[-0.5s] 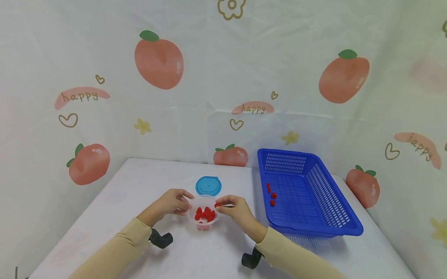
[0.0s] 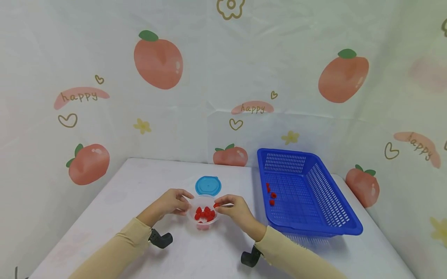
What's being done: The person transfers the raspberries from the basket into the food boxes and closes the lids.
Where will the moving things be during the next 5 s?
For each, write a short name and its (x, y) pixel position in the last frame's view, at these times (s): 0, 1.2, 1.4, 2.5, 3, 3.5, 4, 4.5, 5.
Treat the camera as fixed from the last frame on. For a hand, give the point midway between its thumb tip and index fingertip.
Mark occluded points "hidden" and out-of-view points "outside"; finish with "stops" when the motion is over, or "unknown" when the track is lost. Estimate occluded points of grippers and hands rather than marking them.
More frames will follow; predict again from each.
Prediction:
red raspberry: (273, 195) (273, 195) (273, 195) (273, 195) (273, 195) (273, 195) (273, 195) (274, 193) (278, 182)
right hand: (213, 207) (213, 207) (216, 205) (275, 172) (276, 184) (273, 193) (271, 197) (272, 196) (275, 183)

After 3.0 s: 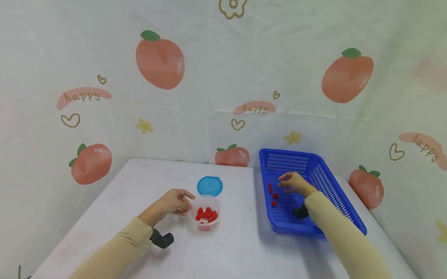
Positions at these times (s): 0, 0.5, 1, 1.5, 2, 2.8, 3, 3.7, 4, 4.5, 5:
red raspberry: (275, 196) (275, 196) (275, 196) (275, 194) (280, 183) (279, 163) (274, 163) (245, 177) (229, 189) (219, 207) (220, 208)
right hand: (278, 185) (275, 194) (273, 198) (274, 197) (277, 183) (278, 164) (272, 164) (243, 178) (224, 192) (215, 207) (215, 210)

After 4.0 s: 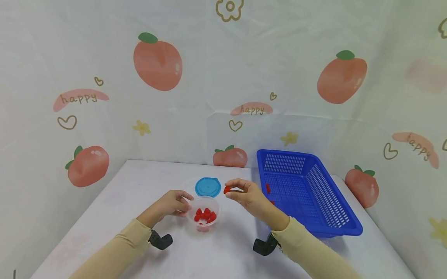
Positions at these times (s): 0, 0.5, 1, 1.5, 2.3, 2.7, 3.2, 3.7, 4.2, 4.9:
red raspberry: (227, 189) (218, 207) (218, 208) (217, 209) hidden hidden hidden hidden hidden hidden
right hand: (223, 192) (213, 208) (213, 211) (213, 212) (213, 211) (214, 210) (227, 206) (265, 170) (275, 166) (271, 197)

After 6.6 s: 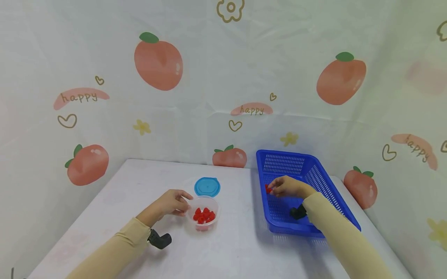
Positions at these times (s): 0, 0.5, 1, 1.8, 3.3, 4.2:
red raspberry: (269, 189) (271, 174) (256, 173) (225, 192) (216, 207) hidden
right hand: (269, 193) (269, 177) (254, 176) (222, 195) (211, 210) (212, 211)

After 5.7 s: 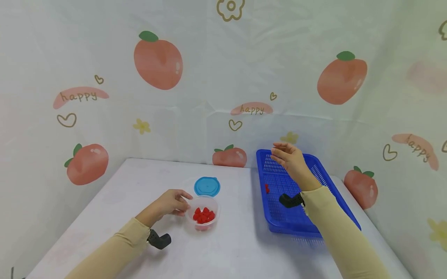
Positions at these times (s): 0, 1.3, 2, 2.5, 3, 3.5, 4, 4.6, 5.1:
red raspberry: (267, 191) (267, 191) (268, 190) (268, 187) (271, 174) (272, 162) (259, 162) (231, 183) (216, 208)
right hand: (272, 148) (267, 185) (266, 195) (266, 193) (267, 176) (271, 161) (258, 163) (227, 186) (212, 210)

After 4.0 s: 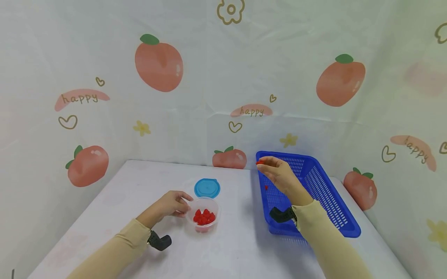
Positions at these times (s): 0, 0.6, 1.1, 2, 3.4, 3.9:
red raspberry: (259, 163) (231, 185) (216, 209) (215, 211) hidden hidden
right hand: (258, 164) (227, 187) (213, 211) (211, 214) (211, 214) (214, 211)

